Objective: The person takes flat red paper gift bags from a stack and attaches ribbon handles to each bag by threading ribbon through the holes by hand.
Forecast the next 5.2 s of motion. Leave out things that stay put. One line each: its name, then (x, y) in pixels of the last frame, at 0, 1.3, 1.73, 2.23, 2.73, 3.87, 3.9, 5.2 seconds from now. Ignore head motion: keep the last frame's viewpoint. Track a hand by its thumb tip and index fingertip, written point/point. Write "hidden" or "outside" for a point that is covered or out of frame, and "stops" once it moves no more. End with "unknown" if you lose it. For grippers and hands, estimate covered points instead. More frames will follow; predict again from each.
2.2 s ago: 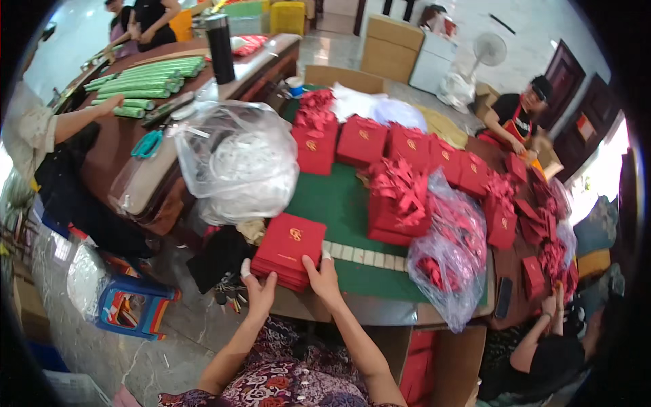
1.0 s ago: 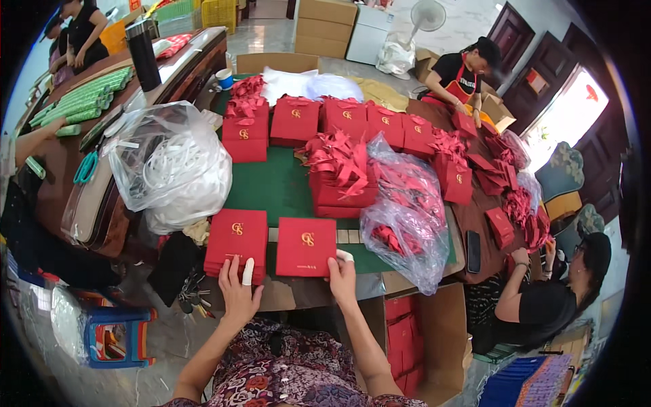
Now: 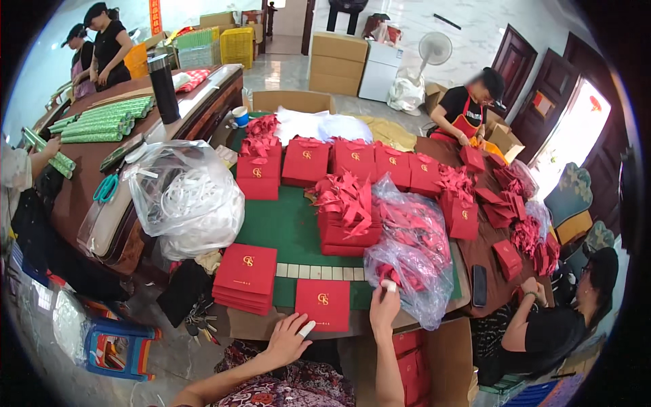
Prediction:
red gift bag with gold logo: (322, 304) (326, 308) (326, 312) (322, 318) (315, 323) (316, 327) (316, 328) (318, 333)
red ribbon: (388, 275) (369, 285) (366, 287) (345, 296) (348, 323) (349, 322) (349, 323) (327, 301)
left hand: (310, 342)/(313, 323) (329, 300)/(325, 280) (327, 299)/(329, 288) (325, 303)/(328, 295) (330, 314)/(331, 308) (316, 311)/(314, 295) (313, 313)/(312, 296) (306, 311)/(306, 310)
right hand: (381, 287)/(384, 284) (348, 300)/(349, 294) (340, 293)/(342, 292) (336, 299)/(341, 290) (341, 304)/(343, 304) (363, 290)/(368, 293) (364, 292)/(369, 295) (316, 321)/(318, 316)

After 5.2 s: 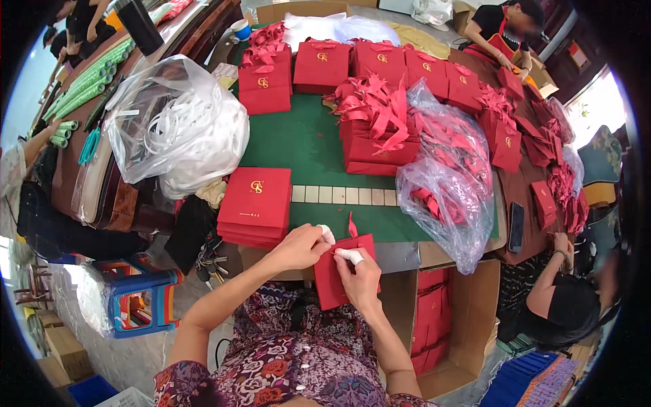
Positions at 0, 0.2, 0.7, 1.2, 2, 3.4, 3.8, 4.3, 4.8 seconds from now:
red ribbon: (352, 233) (352, 234) (356, 237) (357, 237) (361, 235) (347, 264) (347, 266) (344, 265) (350, 264)
left hand: (327, 245)/(327, 244) (329, 246)/(329, 244) (334, 248)/(336, 244) (336, 251)/(339, 247) (339, 253)/(339, 244) (332, 242)/(333, 237) (345, 231)/(338, 222) (347, 231)/(344, 226) (351, 237)/(352, 231)
right hand: (339, 257)/(340, 251) (340, 258)/(343, 253) (342, 258)/(346, 255) (344, 259)/(348, 258) (345, 257)/(347, 249) (360, 228)/(366, 228) (361, 240)/(365, 236) (361, 234)/(363, 231) (363, 233)/(361, 228)

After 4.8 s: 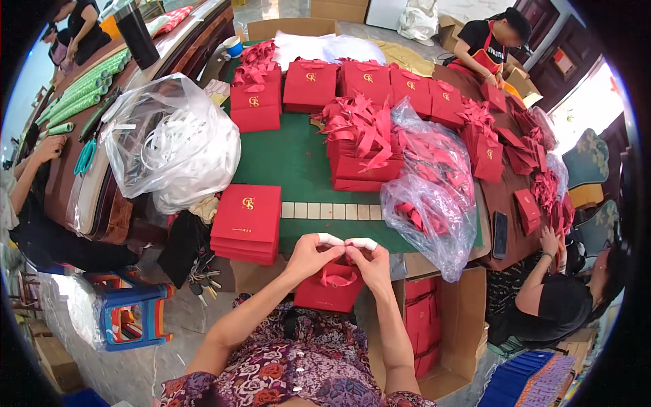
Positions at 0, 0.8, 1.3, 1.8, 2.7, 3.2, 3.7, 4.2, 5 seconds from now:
red gift bag with gold logo: (330, 284) (322, 288) (331, 254) (321, 264) (317, 259) (317, 259) (325, 262) (328, 263) (326, 273)
red ribbon: (339, 276) (348, 240) (337, 204) (324, 219) stops
red ribbon: hidden hidden hidden hidden (386, 235) (377, 250) (387, 233) stops
left hand: (339, 251)/(340, 244) (313, 293)/(314, 258) (340, 299)/(334, 244) (322, 293)/(329, 265) (350, 279)/(361, 261) (351, 295)/(354, 284) (329, 255)/(330, 230) (329, 252)/(334, 241) (332, 257)/(334, 246)
right hand: (351, 247)/(348, 242) (367, 227)/(369, 220) (344, 244)/(333, 236) (387, 239)/(388, 235) (364, 281)/(367, 276) (352, 292)/(353, 284) (354, 251)/(353, 245) (345, 251)/(347, 247) (344, 255)/(345, 250)

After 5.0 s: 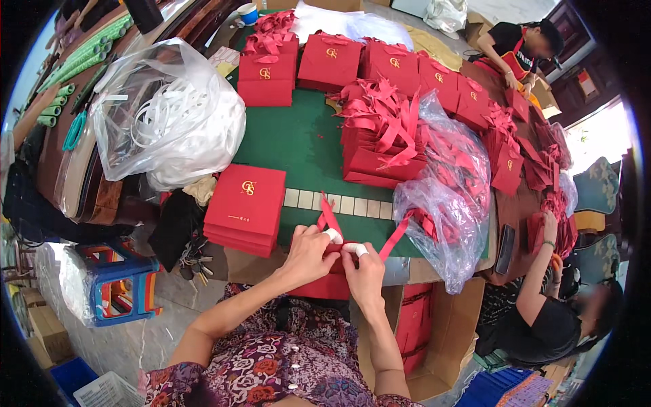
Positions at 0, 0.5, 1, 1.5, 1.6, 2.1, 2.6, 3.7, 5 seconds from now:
red gift bag with gold logo: (325, 273) (311, 268) (319, 272) (316, 264) (311, 263) (321, 263) (323, 268) (335, 273) (327, 279)
red ribbon: (394, 238) (378, 257) (371, 250) (369, 237) (369, 238) (354, 238) (357, 248) (365, 253) (360, 262)
left hand: (333, 253)/(337, 242) (333, 264)/(338, 259) (330, 259)/(331, 250) (313, 250)/(316, 235) (309, 262)/(312, 246) (311, 266)/(315, 244) (308, 251)/(309, 236) (312, 257)/(313, 250) (314, 258)/(318, 253)
right hand: (346, 253)/(347, 248) (345, 257)/(344, 253) (355, 223)/(355, 221) (409, 234)/(410, 234) (408, 225)/(411, 227) (344, 248)/(347, 241) (324, 252)/(325, 244) (328, 267)/(334, 265) (322, 267)/(326, 267)

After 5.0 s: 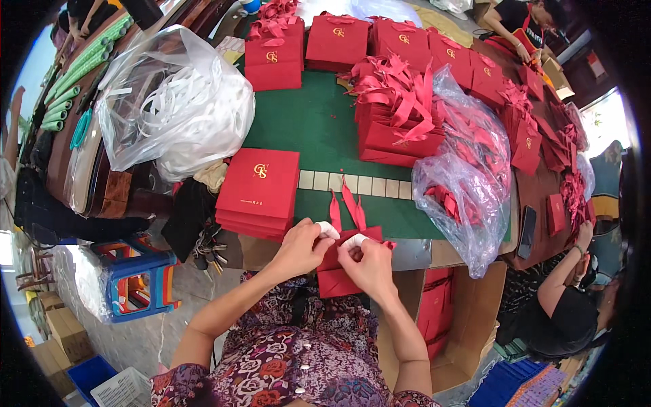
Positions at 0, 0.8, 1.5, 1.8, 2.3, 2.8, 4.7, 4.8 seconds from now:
red gift bag with gold logo: (346, 264) (346, 259) (349, 266) (346, 265) (352, 259) (351, 260) (305, 102) (311, 97)
red ribbon: (348, 208) (352, 207) (356, 207) (355, 205) (356, 205) (360, 201) (299, 57) (307, 58)
red ribbon: (380, 245) (380, 241) (371, 260) (367, 261) (365, 245) (364, 245) (302, 69) (310, 68)
left hand: (331, 242)/(336, 236) (335, 242)/(338, 235) (341, 248)/(343, 242) (340, 243)/(342, 236) (339, 219)/(336, 207) (353, 212)/(345, 200) (284, 99)/(279, 88) (296, 88)/(287, 79)
right hand: (340, 251)/(345, 251) (340, 247)/(347, 245) (351, 236)/(350, 236) (347, 235)/(346, 236) (382, 198)/(382, 198) (373, 206)/(377, 204) (375, 232)/(373, 224) (367, 237)/(366, 228)

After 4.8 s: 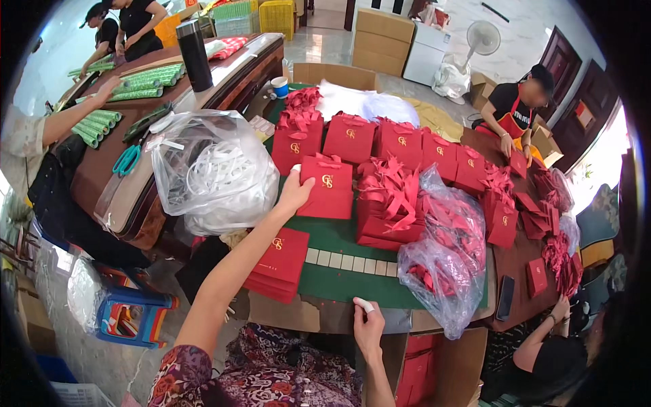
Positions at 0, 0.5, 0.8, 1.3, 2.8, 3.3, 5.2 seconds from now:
red gift bag with gold logo: (325, 188) (329, 202) stops
red gift bag with gold logo: (280, 254) (282, 252) (294, 257) (363, 282) (333, 350) (349, 297) (334, 311)
red ribbon: (328, 155) (324, 174) stops
red ribbon: (329, 164) (332, 182) (338, 184) stops
red ribbon: hidden hidden hidden hidden (416, 299) (413, 281) (405, 283)
left hand: (315, 178)/(309, 169) (317, 197)/(309, 182) (312, 223)/(317, 209) (166, 399)/(164, 356) (223, 318)/(244, 286) (354, 286)/(351, 263) (357, 312)/(355, 305)
right hand: (360, 306)/(359, 299) (299, 286)/(296, 269) (310, 286)/(308, 274) (374, 321)/(376, 311) (403, 330)/(405, 322) (376, 289)/(377, 284) (360, 302)/(355, 300)

